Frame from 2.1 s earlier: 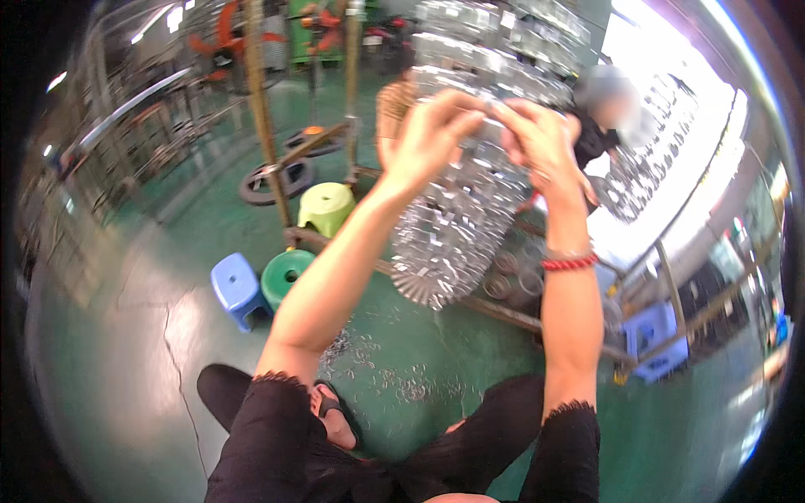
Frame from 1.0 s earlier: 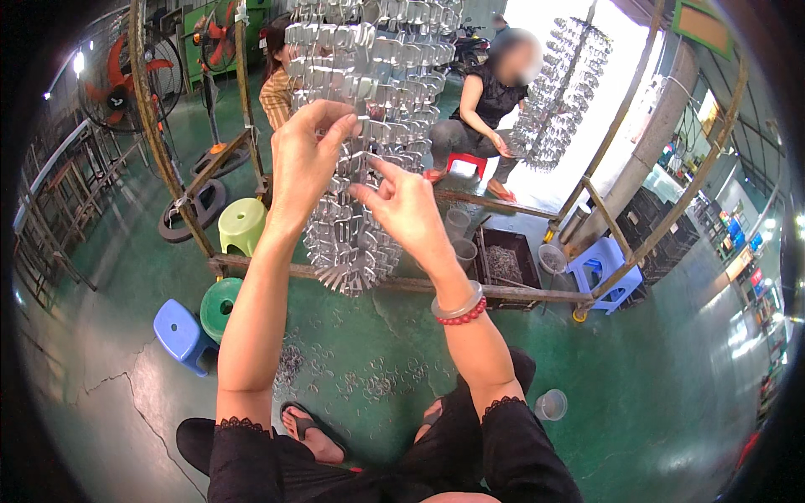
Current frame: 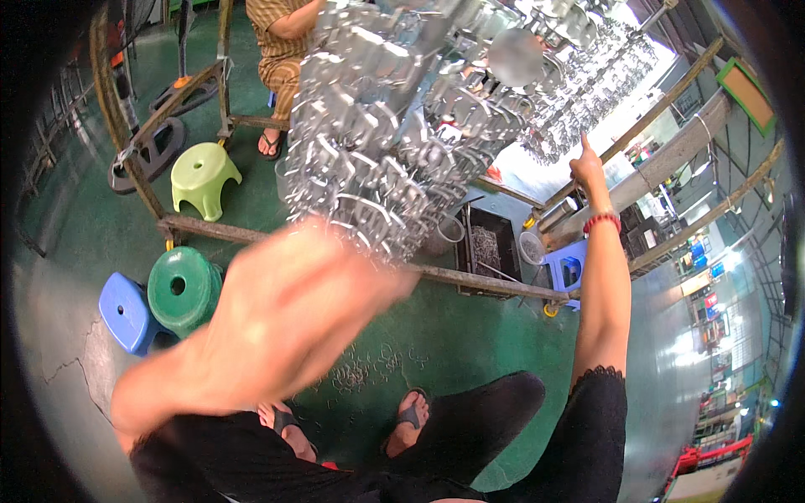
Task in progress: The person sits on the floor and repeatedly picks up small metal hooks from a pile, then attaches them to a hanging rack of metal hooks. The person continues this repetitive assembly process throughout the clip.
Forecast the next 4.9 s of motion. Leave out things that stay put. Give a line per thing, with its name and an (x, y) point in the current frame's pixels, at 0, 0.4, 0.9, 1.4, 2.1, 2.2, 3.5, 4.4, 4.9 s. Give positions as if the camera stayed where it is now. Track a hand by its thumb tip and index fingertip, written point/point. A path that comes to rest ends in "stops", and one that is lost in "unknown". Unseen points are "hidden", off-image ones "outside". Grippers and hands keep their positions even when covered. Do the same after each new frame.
hanging rack of metal buckles: (396, 119) (396, 119) (396, 119) (396, 119) (396, 119) (396, 119) (396, 119) (396, 119) (382, 176)
left hand: (364, 300)/(390, 277) (279, 389)/(282, 375) (284, 396)/(285, 380) (275, 395)/(271, 380) (278, 401)/(273, 386) (276, 402)/(272, 386) (272, 413)/(266, 396) (314, 354)/(309, 342) (345, 291)/(334, 276)
right hand: (573, 159)/(583, 131) (568, 141)/(577, 120) (581, 146)/(589, 131) (589, 151)/(595, 137) (572, 128)/(572, 118) (569, 126)/(567, 117) (518, 123)/(528, 114) (483, 272)/(492, 270) (411, 333)/(408, 331)

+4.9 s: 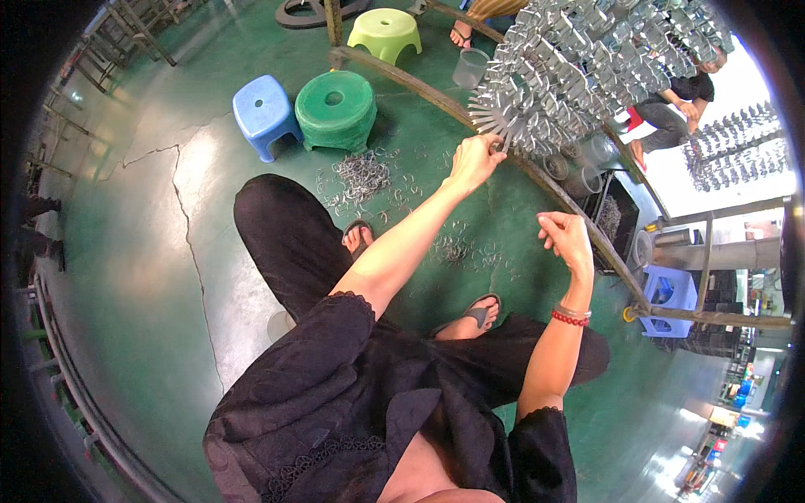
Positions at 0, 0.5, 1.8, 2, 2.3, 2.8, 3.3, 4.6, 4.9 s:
hanging rack of metal buckles: (585, 69) (584, 56) (571, 63) (577, 69) (575, 75) (574, 76) (584, 58) (600, 57) (590, 61)
left hand: (503, 157)/(499, 142) (507, 162)/(503, 160) (512, 142)/(512, 148) (516, 147)/(515, 152) (516, 149)/(517, 153) (514, 151)/(516, 155) (508, 151)/(508, 147) (511, 160)/(511, 152) (513, 158)/(511, 152)
right hand: (542, 220)/(538, 220) (521, 159)/(529, 161) (526, 157)/(529, 155) (529, 160)/(532, 159) (531, 160)/(534, 163) (527, 155)/(528, 163) (529, 155)/(533, 161) (593, 120)/(596, 137) (591, 110)/(596, 131)

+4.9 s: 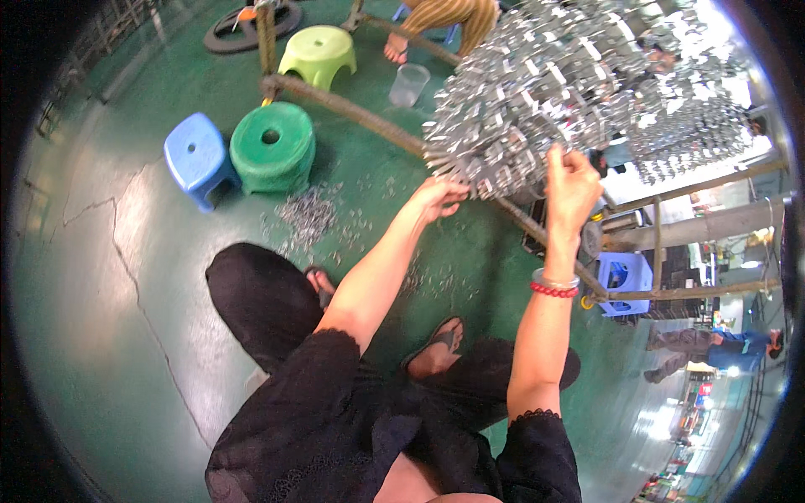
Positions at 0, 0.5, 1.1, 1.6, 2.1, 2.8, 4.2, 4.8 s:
hanging rack of metal buckles: (553, 91) (547, 97) (530, 106) (531, 133) (510, 166) hidden (536, 120) (517, 113)
small curved metal hook: hidden hidden hidden hidden hidden hidden (492, 220) (481, 208)
left hand: (466, 188)/(463, 181) (466, 190)/(462, 177) (470, 189)/(467, 178) (486, 201)/(483, 188) (499, 210)/(490, 191) (375, 325)/(366, 313) (486, 226)/(490, 226) (475, 215)/(479, 217)
right hand: (555, 147)/(557, 166) (486, 212)/(490, 207) (480, 176)/(482, 185) (503, 196)/(505, 209) (511, 206)/(519, 212) (499, 190)/(505, 196) (506, 221)/(503, 219) (486, 210)/(484, 213)

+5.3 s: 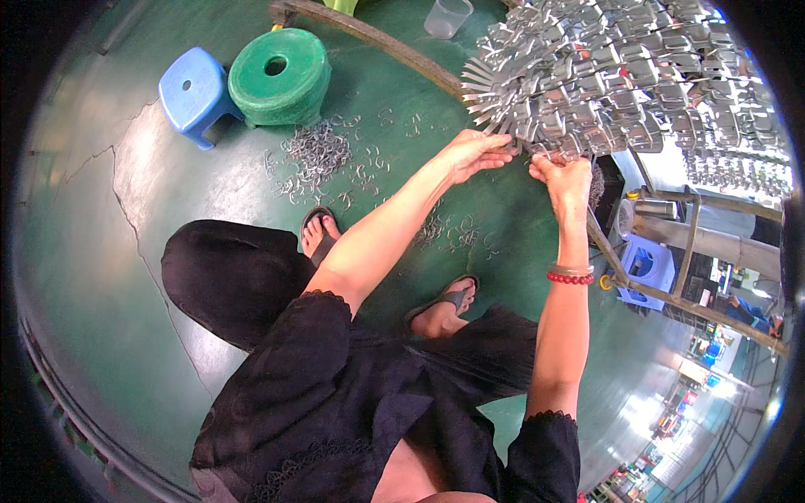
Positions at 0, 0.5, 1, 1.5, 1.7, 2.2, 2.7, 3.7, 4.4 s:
hanging rack of metal buckles: (604, 75) (610, 86) (608, 87) (603, 86) (592, 80) (605, 45) (630, 45) (634, 46) (621, 83)
left hand: (507, 137)/(511, 145) (513, 144)/(516, 148) (512, 151)/(517, 154) (507, 149)/(511, 151) (505, 147)/(507, 148) (500, 146)/(497, 143) (499, 147)/(501, 149) (502, 149)/(504, 149) (447, 150)/(461, 132)
right hand: (537, 157)/(539, 157) (537, 159)/(541, 159) (534, 162)/(538, 161) (535, 162)/(535, 163) (544, 172)/(550, 167) (564, 156)/(565, 154) (623, 140)/(623, 139) (625, 139)/(621, 147) (535, 198)/(530, 184)

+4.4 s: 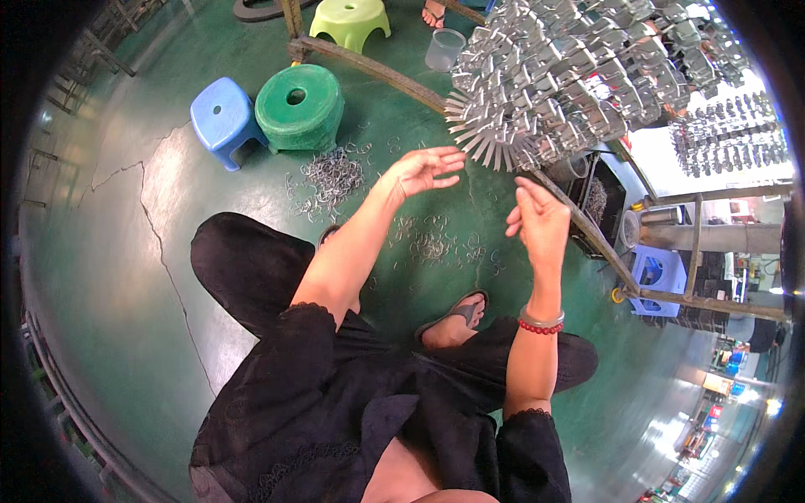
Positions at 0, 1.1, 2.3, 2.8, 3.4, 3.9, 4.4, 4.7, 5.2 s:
hanging rack of metal buckles: (579, 78) (565, 79) (613, 28) (658, 9) (643, 38) (573, 81) (526, 126) (524, 146) (531, 128)
left hand: (444, 165)/(457, 150) (491, 163)/(499, 183) (504, 174)/(507, 181) (691, 30)/(674, 7) unknown
right hand: (519, 191)/(515, 182) (520, 173)/(522, 171) (512, 175)/(511, 184) (505, 174)/(509, 183) (506, 162)/(512, 168) (511, 150)/(516, 158) (515, 152)/(522, 163) (518, 157)/(526, 166) (513, 159)/(517, 170)

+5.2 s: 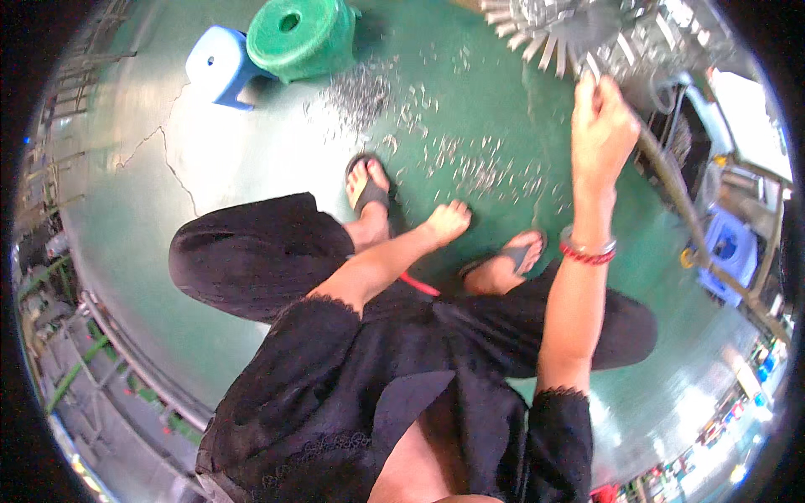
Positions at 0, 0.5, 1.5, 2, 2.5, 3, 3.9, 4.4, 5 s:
hanging rack of metal buckles: (610, 35) outside (654, 4) outside outside (623, 66) hidden hidden (616, 66)
small curved metal hook: hidden (571, 138) (585, 99) (577, 75) (584, 75) hidden hidden hidden hidden
small curved metal hook: hidden hidden hidden hidden hidden hidden hidden (431, 172) (463, 152)
left hand: (459, 222)/(458, 217) (558, 138)/(560, 138) (577, 113)/(578, 117) (558, 58)/(565, 65) (564, 60)/(569, 68) (562, 96)/(572, 107) (456, 211)/(448, 205) (430, 193)/(431, 184) (463, 164)/(461, 158)
right hand: (585, 78)/(590, 94) (596, 90)/(586, 101) (591, 109)/(594, 108) (589, 81)/(598, 83) (591, 82)/(601, 89) (593, 103)/(597, 109) (598, 95)/(600, 106) (603, 97)/(608, 95) (588, 87)/(597, 88)

